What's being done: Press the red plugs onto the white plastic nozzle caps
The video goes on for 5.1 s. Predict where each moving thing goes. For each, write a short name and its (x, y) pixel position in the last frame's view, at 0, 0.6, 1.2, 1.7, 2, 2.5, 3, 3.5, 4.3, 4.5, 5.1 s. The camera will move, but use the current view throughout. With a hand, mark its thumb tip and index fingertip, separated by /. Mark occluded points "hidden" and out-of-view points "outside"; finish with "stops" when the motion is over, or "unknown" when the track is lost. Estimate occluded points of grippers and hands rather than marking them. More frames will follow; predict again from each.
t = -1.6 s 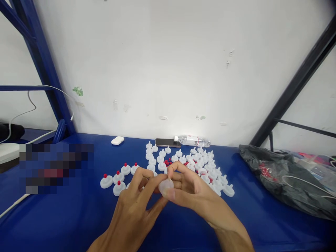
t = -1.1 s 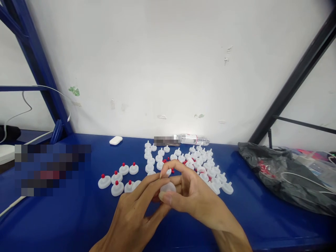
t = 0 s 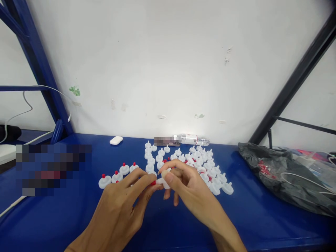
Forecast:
white nozzle cap: (165, 182) (164, 178) (163, 180) (164, 183) (163, 184) (166, 184) (143, 184) (128, 183) stops
white nozzle cap: (152, 175) (152, 175) (152, 175) (152, 175) (152, 175) (152, 175) (152, 175) (152, 175) (155, 191) (155, 186) (158, 185)
small red plug: (153, 183) (152, 182) (152, 183) (151, 183) (151, 186) (157, 182) (140, 180) (128, 178) stops
left hand: (153, 185)/(158, 184) (152, 185)/(154, 189) (153, 183)/(155, 190) (144, 186)/(152, 194) (143, 187)/(152, 197) (158, 184)/(163, 184) unknown
right hand: (161, 174)/(159, 175) (159, 183)/(158, 173) (163, 181)/(158, 172) (160, 191)/(154, 171) (157, 194)/(153, 174) (169, 184)/(163, 171) (190, 169)/(186, 169) (189, 177)/(183, 177) (177, 176)/(173, 178) (170, 181)/(168, 182) (168, 181)/(166, 184)

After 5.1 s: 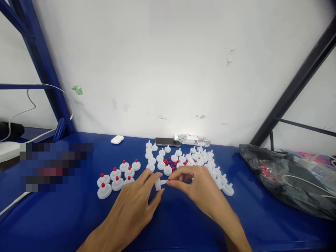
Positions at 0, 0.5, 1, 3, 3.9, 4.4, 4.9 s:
white nozzle cap: (159, 184) (164, 188) (167, 196) (129, 181) stops
white nozzle cap: hidden hidden hidden (179, 208) (163, 187) (162, 184) (169, 189)
small red plug: (168, 182) (172, 191) (173, 205) (131, 175) stops
small red plug: hidden hidden hidden (185, 184) (166, 177) (167, 176) (174, 196)
left hand: (158, 187)/(163, 177) (165, 191)/(168, 181) (163, 197)/(170, 187) (154, 194)/(152, 180) (163, 191)/(167, 184) (162, 189)/(166, 180) (165, 192)/(167, 181)
right hand: (168, 181)/(167, 184) (168, 200)/(167, 182) (166, 226)/(153, 190) (189, 179)/(186, 181) (166, 178)/(164, 179) (167, 178)/(166, 179) (165, 201)/(160, 165)

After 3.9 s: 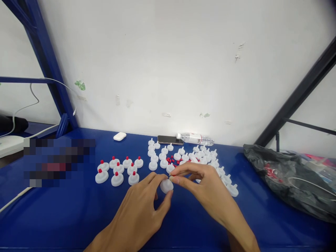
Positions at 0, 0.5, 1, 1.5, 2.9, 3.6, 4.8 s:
white nozzle cap: (166, 185) (167, 183) (175, 188) (176, 191) (134, 179) stops
white nozzle cap: hidden hidden hidden hidden (167, 198) (166, 191) (173, 192)
small red plug: (170, 176) (171, 175) (180, 195) (177, 198) (134, 173) stops
left hand: (167, 190)/(171, 183) (166, 188)/(170, 179) (169, 191)/(172, 180) (170, 193)/(171, 183) (164, 202)/(169, 194) (165, 194)/(169, 182) (166, 190)/(174, 182)
right hand: (170, 177)/(169, 178) (172, 177)/(170, 178) (171, 201)/(165, 163) (170, 212)/(165, 177) (199, 177)/(194, 174) (185, 172)/(180, 174) (175, 217)/(160, 169)

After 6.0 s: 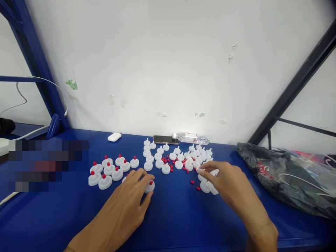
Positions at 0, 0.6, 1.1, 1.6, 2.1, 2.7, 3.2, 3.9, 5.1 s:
white nozzle cap: (149, 186) (132, 187) stops
white nozzle cap: (205, 186) (184, 195) (168, 198) (166, 193) (166, 193) (168, 185) (170, 186) (145, 190) (138, 187)
small red plug: (151, 182) (138, 183) (126, 184) stops
small red plug: hidden hidden hidden (170, 170) (168, 183) hidden hidden hidden (139, 184)
left hand: (148, 186)/(156, 181) (145, 195)/(151, 182) (165, 208)/(172, 189) (162, 196)/(170, 186) (165, 197)/(169, 196) (165, 191)/(166, 170) (164, 195)/(169, 179) (139, 191)/(149, 178) (164, 199)/(167, 195)
right hand: (202, 172)/(199, 171) (183, 187)/(178, 184) (194, 180)/(189, 174) (178, 176)/(170, 171) (168, 186)/(165, 184) (165, 196)/(161, 163) (164, 198)/(159, 165) (201, 167)/(199, 167) (193, 176)/(188, 174)

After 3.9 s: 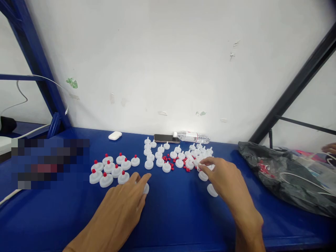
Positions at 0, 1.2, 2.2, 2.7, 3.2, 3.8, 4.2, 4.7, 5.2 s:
white nozzle cap: (145, 188) (137, 187) stops
white nozzle cap: hidden (164, 195) (161, 188) (167, 188) (170, 190) (157, 184) (149, 181) stops
white nozzle cap: hidden hidden hidden hidden hidden hidden (197, 174) (171, 189) (170, 195)
small red plug: hidden (189, 171) (168, 184) hidden hidden hidden hidden (150, 177) (150, 177)
left hand: (140, 189)/(149, 176) (164, 197)/(168, 193) (160, 191)/(163, 183) (163, 191)/(171, 174) (164, 193)/(172, 180) (152, 190)/(163, 168) (156, 183)/(161, 169) (173, 195)/(176, 179) (154, 198)/(172, 193)
right hand: (202, 165)/(200, 166) (193, 174)/(188, 172) (172, 181)/(166, 188) (165, 192)/(158, 175) (160, 199)/(154, 179) (200, 162)/(195, 160) (200, 172)/(193, 164) (171, 192)/(168, 178) (197, 177)/(191, 173)

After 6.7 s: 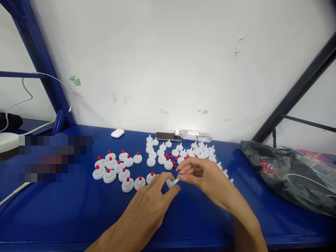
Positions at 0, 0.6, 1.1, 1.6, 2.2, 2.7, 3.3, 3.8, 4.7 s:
white nozzle cap: (171, 183) (170, 180) (175, 190) (177, 192) (171, 190) (145, 176) (137, 172) stops
white nozzle cap: hidden hidden hidden hidden hidden hidden (215, 187) (172, 199) (160, 181)
small red plug: (179, 177) (176, 182) (182, 200) hidden hidden hidden hidden (136, 166) (136, 166)
left hand: (161, 192)/(178, 188) (166, 186)/(173, 185) (166, 194)/(174, 201) (167, 196)/(182, 194) (171, 190)/(178, 177) (143, 178)/(148, 176) (139, 169)/(141, 165) (178, 212)/(180, 194) (159, 186)/(167, 173)
right hand: (178, 177)/(177, 173) (177, 184)/(173, 166) (179, 214)/(167, 170) (172, 218)/(160, 178) (171, 187)/(167, 165) (185, 159)/(180, 159) (214, 180)/(212, 183) (175, 193)/(175, 191) (181, 170)/(175, 170)

